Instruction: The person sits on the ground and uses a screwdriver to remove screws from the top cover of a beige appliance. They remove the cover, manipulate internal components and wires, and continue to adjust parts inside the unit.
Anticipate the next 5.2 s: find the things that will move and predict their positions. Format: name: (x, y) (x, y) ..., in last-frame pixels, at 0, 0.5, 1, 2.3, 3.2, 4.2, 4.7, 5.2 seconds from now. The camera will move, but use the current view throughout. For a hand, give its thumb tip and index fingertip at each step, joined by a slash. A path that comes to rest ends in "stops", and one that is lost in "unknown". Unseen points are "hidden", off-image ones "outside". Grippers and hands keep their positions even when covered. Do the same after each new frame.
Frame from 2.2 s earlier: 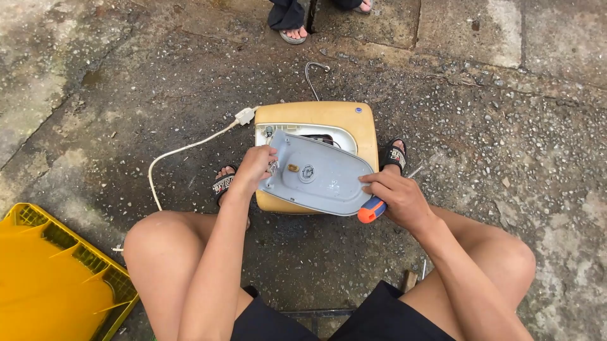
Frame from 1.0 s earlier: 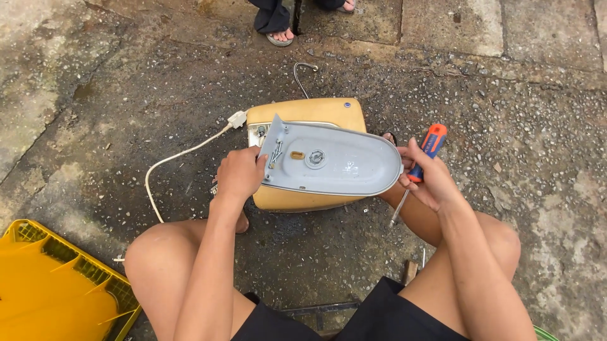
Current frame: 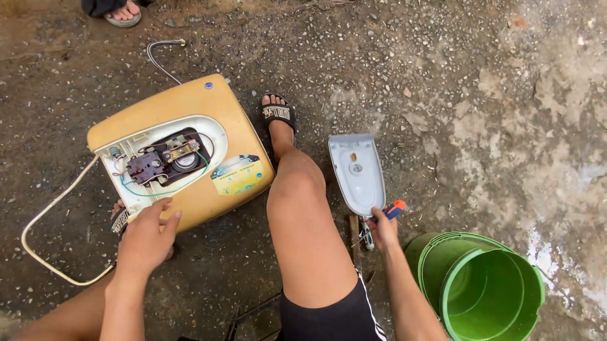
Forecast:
grey plastic cover: (358, 174) (346, 186) hidden (300, 209) stops
orange and blue screwdriver: (387, 213) (361, 221) hidden (105, 110) (98, 143) (104, 146) (93, 144) (79, 143)
left hand: (175, 218)/(169, 204) (187, 210)/(169, 195) (191, 209)/(176, 194) (96, 191)/(93, 168) (124, 155)/(132, 166) (125, 160)/(131, 166) (95, 164)/(87, 150) (112, 156)/(78, 138)
right hand: (375, 210)/(377, 207) (346, 221)/(350, 224) (368, 207)/(374, 208) (85, 123)/(92, 118) (53, 159)/(46, 138) (69, 157)/(100, 135) (68, 157)/(60, 161) (83, 147)/(75, 147)

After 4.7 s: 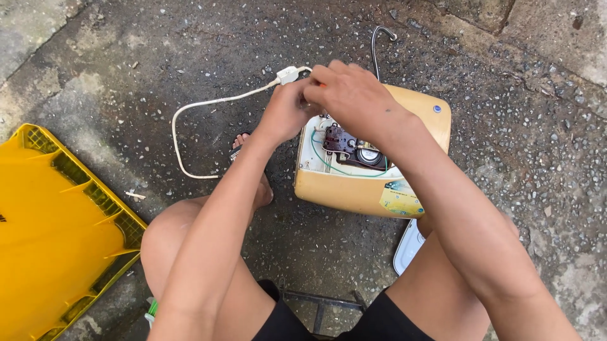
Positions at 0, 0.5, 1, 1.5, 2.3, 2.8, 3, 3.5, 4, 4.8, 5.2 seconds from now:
left hand: (318, 112)/(321, 96) (335, 114)/(330, 85) (332, 105)/(322, 98) (337, 102)/(325, 86) (326, 114)/(328, 96) (329, 113)/(322, 98) (334, 106)/(319, 95) (328, 113)/(330, 86) (331, 112)/(328, 94) (339, 115)/(341, 102) (346, 111)/(345, 107)
right hand: (327, 102)/(320, 101) (336, 100)/(331, 95) (327, 92)/(344, 91) (321, 78)/(356, 80) (339, 91)/(331, 81) (335, 96)/(334, 82) (327, 88)/(350, 75) (348, 92)/(336, 80) (341, 102)/(336, 65) (341, 104)/(367, 85) (354, 100)/(364, 92)

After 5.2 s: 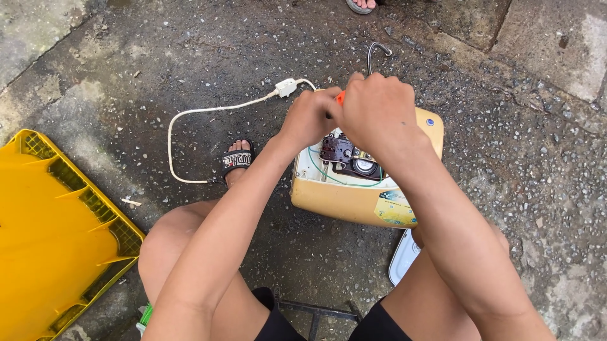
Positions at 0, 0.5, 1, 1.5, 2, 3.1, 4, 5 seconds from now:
orange and blue screwdriver: (338, 100) (333, 102) (337, 97) (330, 96) (313, 64) (301, 116) (333, 105) (329, 119)
left hand: (343, 118)/(342, 114) (339, 116)/(334, 105) (331, 118)/(336, 107) (336, 111)/(332, 92) (336, 69)/(330, 71) (309, 108)/(306, 109) (338, 119)/(336, 97) (340, 127)/(341, 111)
right hand: (352, 107)/(362, 100) (350, 107)/(334, 93) (331, 108)/(360, 82) (359, 116)/(363, 73) (356, 141)/(361, 130) (419, 245)/(418, 240) (355, 121)/(356, 88) (337, 101)/(353, 102)

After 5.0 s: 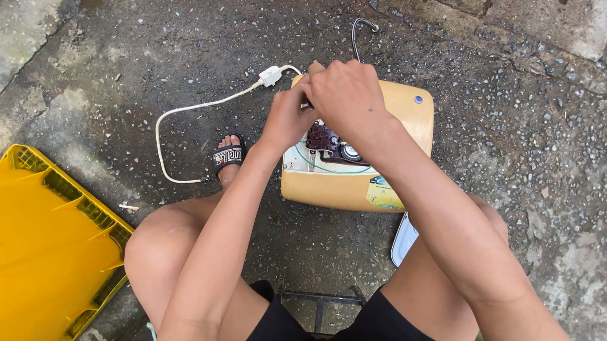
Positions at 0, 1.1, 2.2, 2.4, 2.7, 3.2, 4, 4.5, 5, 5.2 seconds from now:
orange and blue screwdriver: (306, 102) (312, 97) (312, 97) (311, 87) (313, 95) (310, 92) (309, 96) (314, 85) (312, 84) (308, 89)
left hand: (320, 110)/(319, 94) (321, 116)/(318, 88) (320, 110)/(313, 98) (313, 85)/(314, 86) (318, 109)/(318, 90) (315, 107)/(315, 79) (314, 111)/(313, 94) (319, 105)/(315, 94) (321, 107)/(320, 101) (319, 99)/(314, 84)
right hand: (311, 83)/(328, 82) (315, 109)/(316, 79) (325, 95)/(310, 89) (300, 84)/(334, 83) (334, 94)/(313, 83) (318, 94)/(315, 62) (330, 99)/(309, 88) (313, 99)/(336, 70) (296, 71)/(343, 71) (330, 91)/(307, 72)

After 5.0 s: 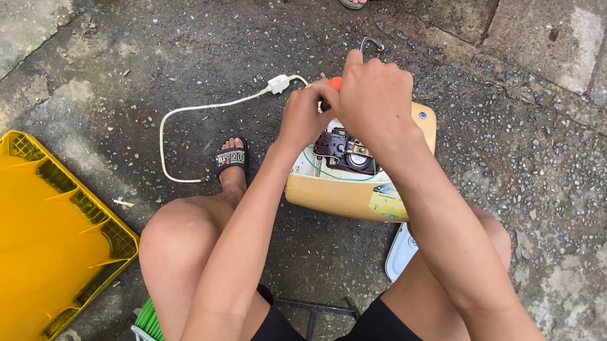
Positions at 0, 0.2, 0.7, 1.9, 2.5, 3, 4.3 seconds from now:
orange and blue screwdriver: (331, 91) (327, 95) (333, 95) (333, 84) (300, 43) (308, 55) (334, 114)
left hand: (336, 113)/(336, 108) (334, 105)/(330, 91) (333, 113)/(336, 94) (335, 104)/(328, 89) (317, 63)/(306, 42) (320, 66)/(309, 50) (335, 136)/(331, 114)
right hand: (319, 77)/(363, 80) (350, 98)/(330, 78) (337, 104)/(345, 64) (366, 99)/(348, 60) (371, 126)/(366, 119) (487, 257)/(490, 250) (501, 142)/(507, 130)

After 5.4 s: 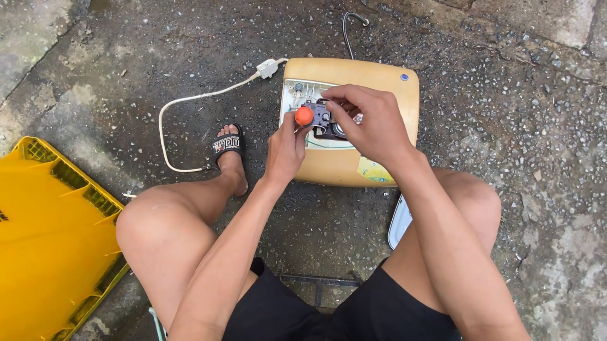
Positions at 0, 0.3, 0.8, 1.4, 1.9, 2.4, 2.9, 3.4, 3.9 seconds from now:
orange and blue screwdriver: (303, 118) (302, 115) (297, 107) (291, 96) hidden hidden hidden hidden (297, 104)
left hand: (308, 126)/(301, 120) (312, 123)/(301, 114) (304, 109)/(300, 111) (299, 122)/(303, 105) (309, 110)/(301, 100) (309, 128)/(309, 107) (311, 118)/(312, 113) (314, 114)/(310, 108) (312, 113)/(307, 104)
right hand: (333, 106)/(325, 97) (321, 110)/(316, 99) (298, 101)/(308, 102) (297, 111)/(291, 106) (302, 107)/(300, 91) (308, 122)/(315, 84) (318, 99)/(326, 100) (314, 102)/(313, 95) (327, 111)/(287, 73)

